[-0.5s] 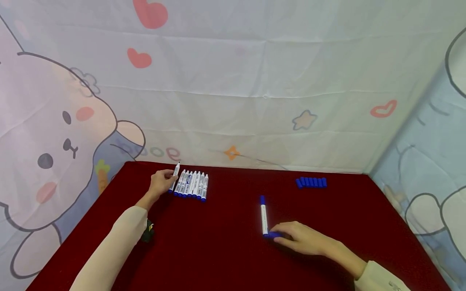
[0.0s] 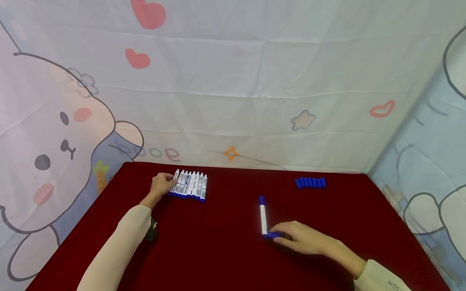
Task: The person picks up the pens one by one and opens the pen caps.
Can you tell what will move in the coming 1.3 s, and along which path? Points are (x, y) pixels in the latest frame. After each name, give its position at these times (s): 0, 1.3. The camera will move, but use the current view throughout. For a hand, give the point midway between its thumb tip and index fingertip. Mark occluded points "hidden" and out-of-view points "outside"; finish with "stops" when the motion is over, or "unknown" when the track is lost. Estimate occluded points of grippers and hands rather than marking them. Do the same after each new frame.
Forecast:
blue pen cap: (273, 235) (294, 214)
left hand: (177, 177) (193, 176)
right hand: (267, 232) (284, 214)

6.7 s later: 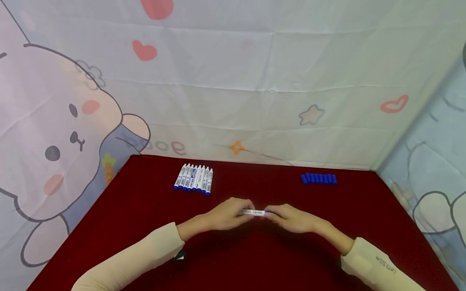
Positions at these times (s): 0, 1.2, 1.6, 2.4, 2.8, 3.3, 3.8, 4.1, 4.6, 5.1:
white marker pen with blue end: (253, 213) (254, 212) (228, 201) (216, 196) (194, 186) (181, 172) (175, 165) (175, 170) (175, 173) (176, 176)
blue pen cap: (269, 213) (269, 213) (276, 214) (290, 216) (288, 217) (288, 218) (289, 220) (288, 221) stops
left hand: (251, 211) (253, 210) (229, 201) (219, 194) (200, 181) (186, 167) (179, 161) (178, 165) (179, 168) (180, 169)

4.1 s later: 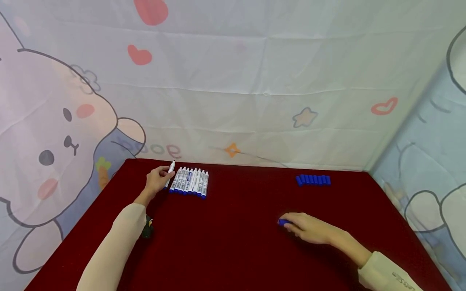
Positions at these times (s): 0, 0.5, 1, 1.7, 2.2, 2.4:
blue pen cap: (284, 222) (285, 223) (284, 225) (289, 220) (311, 203) (323, 191)
left hand: (174, 168) (175, 171) (176, 172) (195, 167) (218, 190) (221, 195)
right hand: (277, 220) (277, 222) (278, 224) (281, 216) (301, 200) (311, 190)

